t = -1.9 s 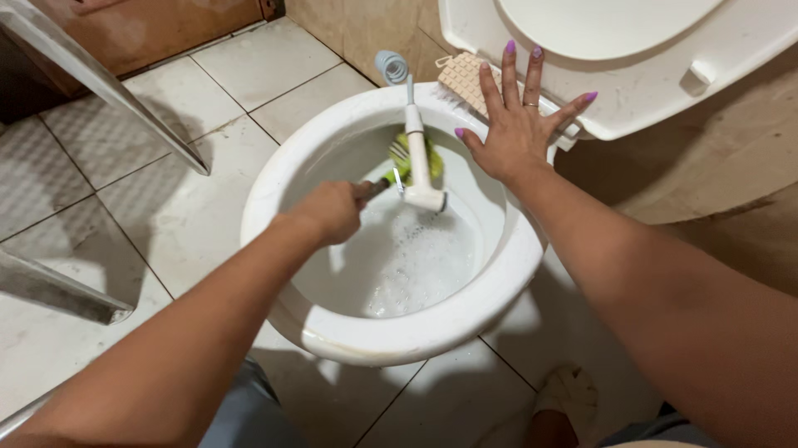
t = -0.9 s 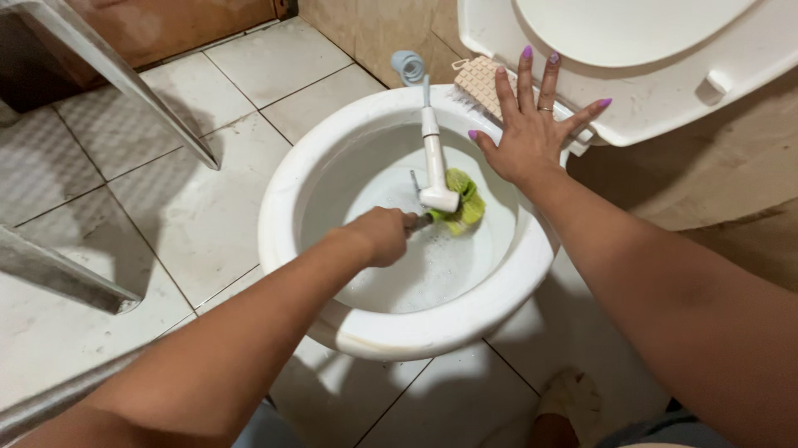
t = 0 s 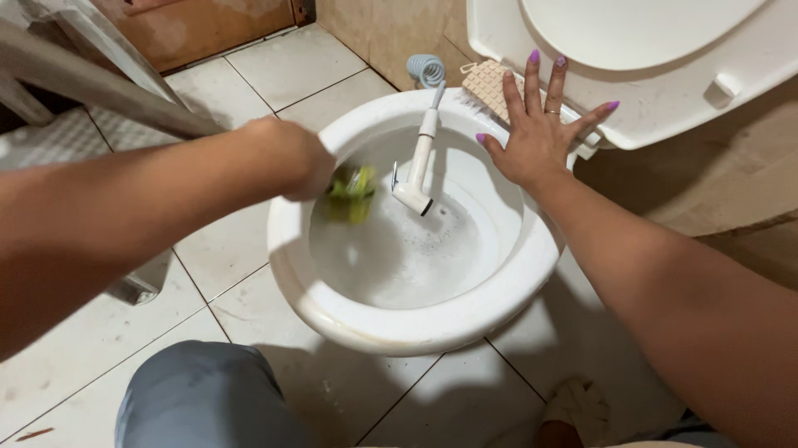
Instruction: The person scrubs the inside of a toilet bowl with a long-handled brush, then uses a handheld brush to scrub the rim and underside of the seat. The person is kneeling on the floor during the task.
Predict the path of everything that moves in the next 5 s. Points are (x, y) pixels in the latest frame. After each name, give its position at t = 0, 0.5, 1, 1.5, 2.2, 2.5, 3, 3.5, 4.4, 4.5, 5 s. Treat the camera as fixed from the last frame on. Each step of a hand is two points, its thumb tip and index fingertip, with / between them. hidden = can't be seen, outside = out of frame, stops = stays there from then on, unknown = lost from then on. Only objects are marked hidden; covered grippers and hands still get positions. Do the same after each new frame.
long-handled brush with green head: (337, 187) (341, 272) (340, 229) (328, 257) (351, 246) (417, 296) (415, 288) (448, 276) (459, 264) (469, 255) (458, 262)
left hand: (298, 188)/(305, 181) (313, 267)/(299, 267) (305, 221)/(305, 211) (303, 242)/(283, 238) (311, 254)/(314, 248) (376, 287)/(396, 290) (403, 282)/(376, 282) (421, 271)/(428, 277) (424, 263)/(440, 263) (432, 260)/(454, 258) (407, 266)/(436, 267)

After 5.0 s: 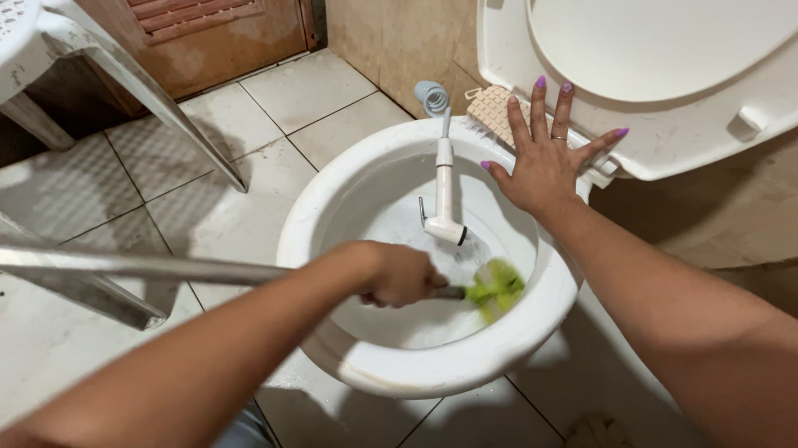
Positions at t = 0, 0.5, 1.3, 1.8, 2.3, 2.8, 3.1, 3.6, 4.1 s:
long-handled brush with green head: (465, 292) (452, 306) (477, 271) (475, 272) (446, 308) (447, 306) (480, 269) (476, 285) (445, 313)
left hand: (413, 297)/(443, 297) (409, 306)/(432, 302) (440, 279)/(462, 277) (439, 277)/(456, 276) (400, 306)/(425, 300) (401, 305)/(427, 303) (443, 282)/(464, 271) (438, 295)/(453, 295) (400, 325)/(426, 312)

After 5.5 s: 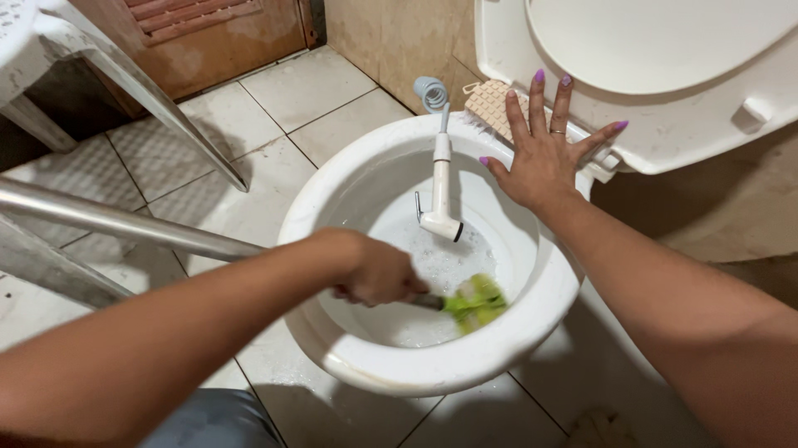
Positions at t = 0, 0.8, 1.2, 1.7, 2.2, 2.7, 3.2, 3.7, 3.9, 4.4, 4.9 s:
long-handled brush with green head: (445, 304) (348, 215) (405, 205) (461, 245) (458, 219) (458, 224) (479, 279) (476, 266) (462, 296) (343, 242) (348, 271)
left hand: (408, 299)/(429, 296) (305, 222)/(327, 221) (373, 219)/(402, 210) (424, 256)/(447, 247) (430, 245)/(449, 232) (433, 247)/(446, 232) (443, 296)/(466, 275) (442, 286)/(460, 267) (426, 308)/(447, 299) (310, 237)/(304, 238) (309, 262)/(327, 266)
right hand: (485, 165)/(510, 96) (484, 168)/(509, 98) (483, 169)/(505, 98) (483, 167)/(504, 96) (483, 161)/(504, 95) (494, 145)/(507, 97) stops

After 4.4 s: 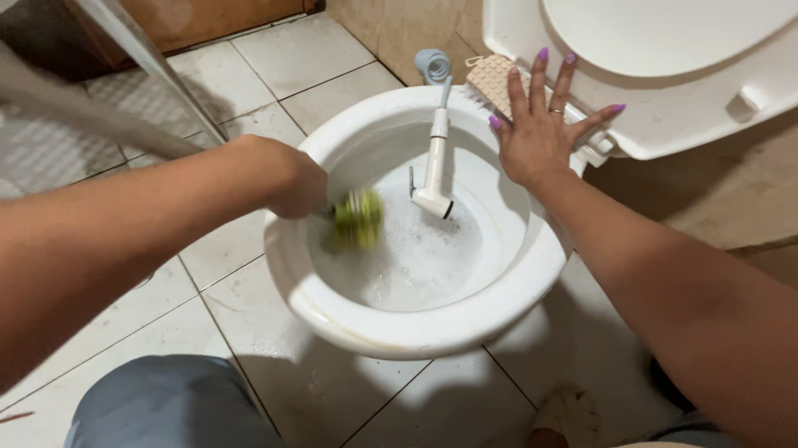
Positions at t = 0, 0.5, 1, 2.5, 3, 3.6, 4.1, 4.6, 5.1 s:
long-handled brush with green head: (337, 212) (341, 241) (355, 269) (458, 233) (460, 241) (473, 246) (472, 239) (455, 247) (462, 243)
left hand: (303, 205)/(296, 206) (302, 229)/(319, 235) (305, 261)/(333, 273) (415, 264)/(453, 234) (423, 268)/(441, 252) (427, 275)/(461, 243) (439, 264)/(459, 244) (420, 270)/(443, 247) (430, 275)/(453, 248)
right hand: (493, 120)/(510, 71) (493, 122)/(512, 73) (493, 123)/(511, 73) (489, 134)/(514, 71) stops

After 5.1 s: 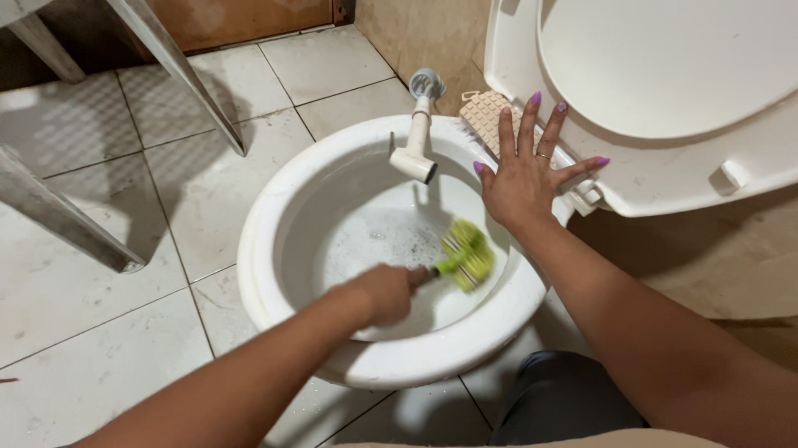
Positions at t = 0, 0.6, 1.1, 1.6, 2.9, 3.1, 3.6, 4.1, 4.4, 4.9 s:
long-handled brush with green head: (436, 271) (433, 293) (436, 290) (440, 282) (434, 261) (444, 260) (422, 240) (425, 245) (441, 266) (356, 222)
left hand: (400, 298)/(428, 275) (392, 310)/(425, 295) (391, 304)/(423, 293) (400, 297)/(428, 284) (399, 285)/(430, 264) (418, 284)/(431, 256) (370, 273)/(409, 237) (385, 271)/(417, 247) (396, 278)/(425, 264) (309, 240)/(343, 224)

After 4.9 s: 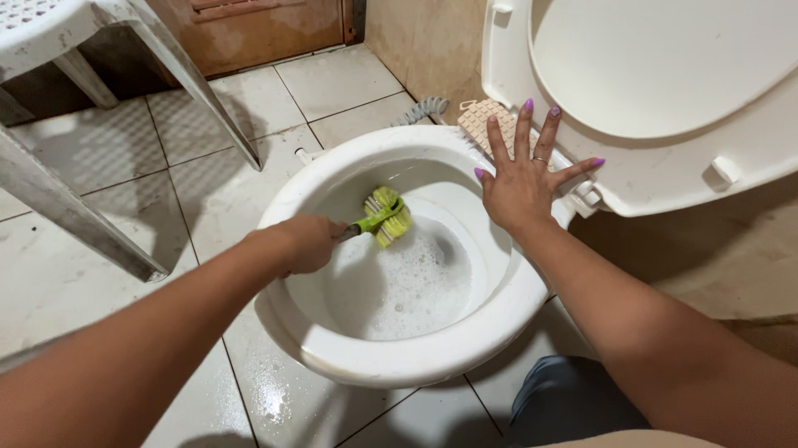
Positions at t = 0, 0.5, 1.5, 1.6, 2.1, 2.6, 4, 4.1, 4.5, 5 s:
long-handled brush with green head: (359, 228) (440, 255) (444, 273) (436, 258) (429, 250) (409, 236) (356, 208) (342, 227) (432, 301) (389, 205)
left hand: (314, 246)/(348, 231) (398, 260)/(431, 252) (410, 288)/(432, 275) (406, 272)/(426, 262) (398, 263)/(420, 254) (383, 251)/(403, 240) (326, 224)/(331, 216) (311, 236)/(318, 229) (409, 303)/(419, 297) (358, 229)/(391, 208)

